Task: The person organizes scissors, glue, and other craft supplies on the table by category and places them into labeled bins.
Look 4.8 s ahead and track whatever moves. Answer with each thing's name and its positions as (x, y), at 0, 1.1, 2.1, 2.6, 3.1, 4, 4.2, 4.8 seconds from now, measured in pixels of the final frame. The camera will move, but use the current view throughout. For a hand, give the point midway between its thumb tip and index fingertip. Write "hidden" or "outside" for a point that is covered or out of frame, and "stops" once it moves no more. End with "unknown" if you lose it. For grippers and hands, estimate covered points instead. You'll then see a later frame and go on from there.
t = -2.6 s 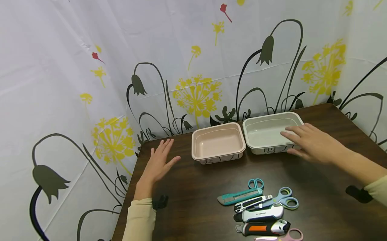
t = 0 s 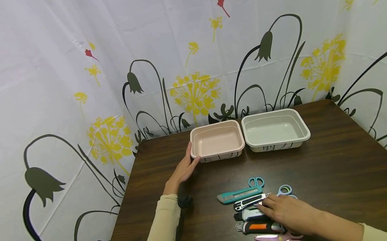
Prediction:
white utility knife: (258, 214) (241, 159) (228, 146) (231, 147) (225, 149) (218, 152) stops
right hand: (255, 219) (241, 160) (225, 146) (222, 147) (219, 150) (221, 150) (220, 152) (224, 176)

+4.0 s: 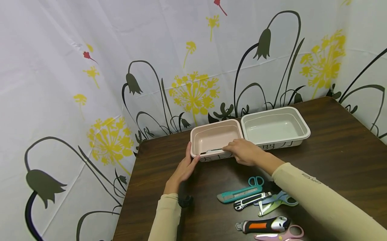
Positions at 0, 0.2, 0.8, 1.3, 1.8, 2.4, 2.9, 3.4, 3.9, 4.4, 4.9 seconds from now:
teal utility knife: (239, 193) (239, 193) (239, 193) (239, 195) (239, 194) (239, 195) (235, 194) (229, 163) (227, 143) (224, 147) (225, 150)
right hand: (220, 149) (219, 151) (223, 175) (234, 191) (234, 189) (238, 192) (234, 189) (228, 161) (227, 142) (223, 146) (221, 149)

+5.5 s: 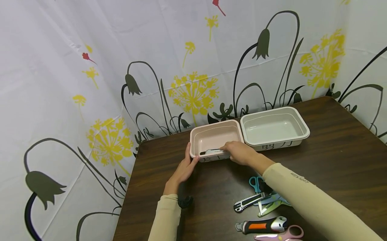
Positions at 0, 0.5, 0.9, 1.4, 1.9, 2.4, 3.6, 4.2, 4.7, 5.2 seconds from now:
orange and black utility knife: (262, 226) (262, 226) (262, 226) (262, 226) (262, 226) (263, 227) (262, 231) (256, 218) (246, 186) (237, 156)
right hand: (218, 150) (219, 147) (216, 156) (233, 188) (249, 223) (254, 225) (250, 233) (247, 224) (245, 186) (235, 157)

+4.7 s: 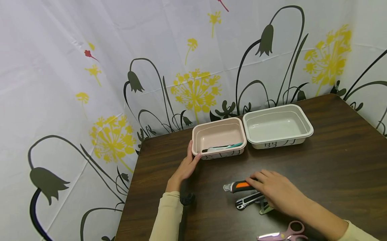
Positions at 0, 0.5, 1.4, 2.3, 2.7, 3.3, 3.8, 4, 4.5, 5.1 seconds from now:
orange and black utility knife: (249, 184) (239, 154) (226, 144) (223, 148) stops
right hand: (247, 183) (238, 154) (223, 145) (219, 147) (220, 146) (223, 149) (230, 178) (235, 189) (242, 196) (244, 198)

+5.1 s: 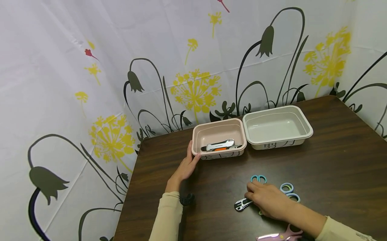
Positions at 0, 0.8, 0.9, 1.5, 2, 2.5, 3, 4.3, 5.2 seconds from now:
black and silver utility knife: (252, 199) (241, 179) (239, 173) (234, 150) (227, 148) stops
right hand: (244, 199) (235, 175) (234, 169) (227, 147) (221, 146) (220, 150) (221, 151) (246, 196) (266, 238)

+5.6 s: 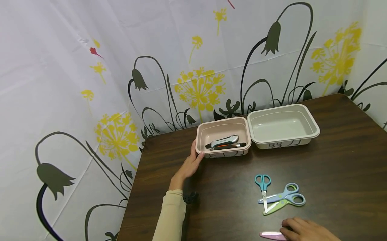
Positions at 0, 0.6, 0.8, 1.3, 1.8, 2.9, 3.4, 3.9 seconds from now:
pink scissors: (287, 236) (288, 238) (288, 239) (289, 221) (288, 165) (288, 137) hidden hidden
right hand: (273, 240) outside outside (275, 221) (275, 164) (277, 137) (276, 136) (276, 132)

